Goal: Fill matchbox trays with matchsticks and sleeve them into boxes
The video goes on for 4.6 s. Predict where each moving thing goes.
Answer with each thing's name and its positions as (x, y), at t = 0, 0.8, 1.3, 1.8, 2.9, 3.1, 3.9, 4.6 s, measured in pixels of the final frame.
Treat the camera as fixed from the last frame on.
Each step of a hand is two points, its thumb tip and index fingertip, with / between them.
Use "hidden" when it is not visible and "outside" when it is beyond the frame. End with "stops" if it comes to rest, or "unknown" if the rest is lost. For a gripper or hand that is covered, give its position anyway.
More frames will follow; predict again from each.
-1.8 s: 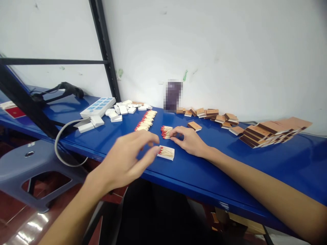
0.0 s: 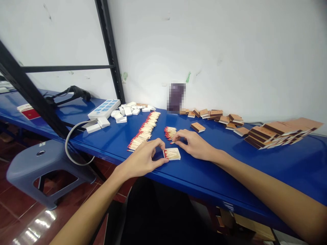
red-tipped matchstick: hidden hidden hidden hidden (175, 140) (175, 140) (173, 143) (171, 149)
left hand: (168, 160)/(165, 153) (168, 159)/(164, 154) (168, 158)/(168, 151) (167, 158)/(173, 155) (165, 156)/(173, 155) (165, 156)/(173, 154) (166, 157)/(169, 153) (166, 157)/(170, 156)
right hand: (176, 141)/(173, 143) (182, 143)/(182, 146) (175, 145)/(175, 147) (172, 147)/(172, 147) (178, 140)/(176, 141) (178, 139)/(177, 140) (177, 142)/(178, 145) (172, 150)/(176, 153)

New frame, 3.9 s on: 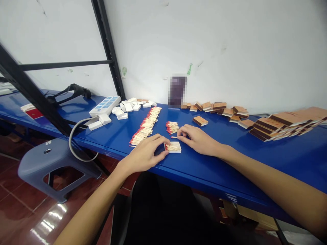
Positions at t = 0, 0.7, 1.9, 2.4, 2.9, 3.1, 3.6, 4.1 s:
red-tipped matchstick: (175, 137) (173, 144) hidden hidden hidden hidden hidden hidden
right hand: (179, 136)/(180, 139) (174, 144)/(178, 148) (176, 146)/(176, 148) (175, 143)/(175, 144) (175, 140)/(174, 140) (177, 133)/(177, 134) (178, 133)/(176, 135) (178, 133)/(173, 135)

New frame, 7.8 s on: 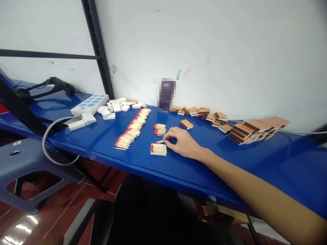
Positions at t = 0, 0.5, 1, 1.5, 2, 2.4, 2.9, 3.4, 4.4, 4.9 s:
right hand: (166, 141)/(165, 143) (165, 142)/(163, 144) (166, 141)/(167, 144) (168, 139)/(167, 141) (165, 140)/(166, 144) (168, 144)/(171, 148) (164, 147)/(166, 150) (163, 138)/(158, 138) (166, 138)/(168, 142) (166, 136)/(163, 136)

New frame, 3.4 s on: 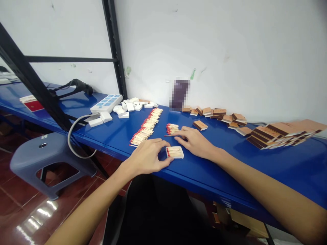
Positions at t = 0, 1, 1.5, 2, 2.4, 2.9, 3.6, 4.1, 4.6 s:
red-tipped matchstick: hidden hidden hidden hidden (175, 138) (175, 141) (173, 146) hidden hidden
right hand: (176, 137)/(170, 137) (179, 137)/(181, 141) (179, 135)/(176, 136) (179, 135)/(175, 135) (179, 137)/(180, 139) (180, 139)/(181, 144) (175, 150)/(179, 153) (180, 136)/(174, 135) (179, 135)/(173, 135)

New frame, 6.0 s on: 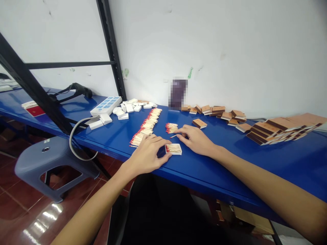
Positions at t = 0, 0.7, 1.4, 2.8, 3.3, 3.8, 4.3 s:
red-tipped matchstick: (174, 136) (175, 137) (171, 143) hidden hidden hidden hidden
left hand: (171, 154)/(172, 146) (171, 154)/(172, 145) (169, 152)/(171, 139) (169, 151)/(171, 139) (170, 152)/(171, 146) stops
right hand: (178, 135)/(173, 135) (178, 136)/(178, 139) (174, 142)/(177, 146) (176, 140)/(177, 145) (174, 141)/(176, 143) (177, 132)/(176, 133) (176, 134)/(177, 136)

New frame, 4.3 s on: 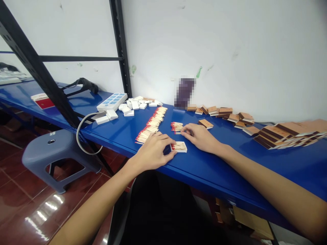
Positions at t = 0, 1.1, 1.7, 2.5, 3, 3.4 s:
red-tipped matchstick: hidden hidden hidden (180, 132) (184, 155) (166, 198)
left hand: (177, 151)/(176, 146) (176, 150)/(178, 134) (176, 150)/(177, 144) (176, 150)/(177, 142) (176, 149)/(177, 132) (176, 150)/(177, 139)
right hand: (182, 133)/(182, 135) (185, 136)/(186, 140) (185, 131)/(183, 133) (184, 132)/(184, 134) (184, 136)/(186, 142) (186, 139)/(186, 143)

